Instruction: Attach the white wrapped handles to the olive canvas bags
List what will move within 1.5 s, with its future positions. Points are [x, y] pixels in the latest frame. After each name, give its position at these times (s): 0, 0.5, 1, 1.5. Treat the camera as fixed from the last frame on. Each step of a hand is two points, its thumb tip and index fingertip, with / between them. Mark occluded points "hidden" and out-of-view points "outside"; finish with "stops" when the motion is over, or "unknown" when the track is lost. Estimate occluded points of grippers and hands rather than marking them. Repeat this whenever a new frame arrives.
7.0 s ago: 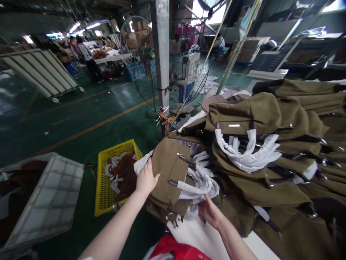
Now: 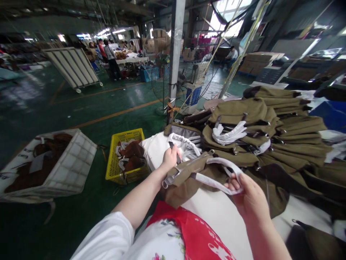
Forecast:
olive canvas bag with white handles: [185, 181] [185, 200] [186, 200] [186, 203]
left hand: [178, 145]/[181, 159] [196, 165]/[197, 180] [200, 173]/[200, 190] [197, 171]/[193, 185]
right hand: [237, 174]/[229, 176] [200, 203]/[197, 193] [216, 181]/[214, 185] [209, 206]/[208, 197]

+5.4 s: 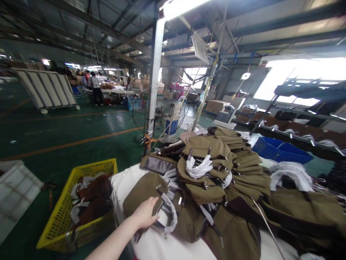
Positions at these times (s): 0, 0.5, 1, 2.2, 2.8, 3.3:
olive canvas bag with white handles: [204, 152] [204, 152] [199, 157] outside outside outside
left hand: [156, 219]/[158, 198] [153, 229]/[160, 211] [140, 211]/[141, 194] [167, 229]/[164, 239] unknown

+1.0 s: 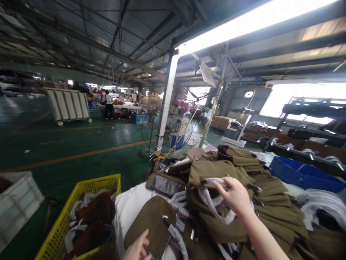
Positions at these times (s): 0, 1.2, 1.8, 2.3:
olive canvas bag with white handles: [214, 181] outside outside outside
left hand: [150, 248]/[151, 224] outside unknown
right hand: [216, 185]/[220, 189] outside outside outside

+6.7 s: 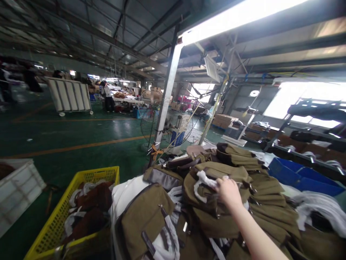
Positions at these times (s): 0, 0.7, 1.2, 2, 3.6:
olive canvas bag with white handles: [214, 184] [213, 201] [147, 253] outside outside
left hand: [181, 233]/[182, 233] outside/[167, 259] [175, 247]/[173, 245] [162, 218]/[162, 240] outside
right hand: [217, 186]/[217, 186] [233, 192]/[228, 185] [186, 231]/[180, 223] [227, 259]/[221, 254] outside

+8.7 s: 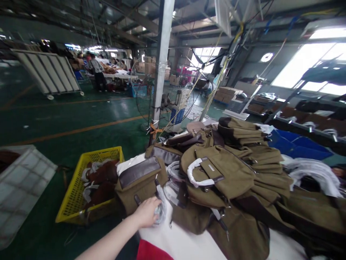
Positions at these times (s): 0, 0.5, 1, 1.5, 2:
olive canvas bag with white handles: [217, 172] [218, 172] [222, 196] [167, 246] outside

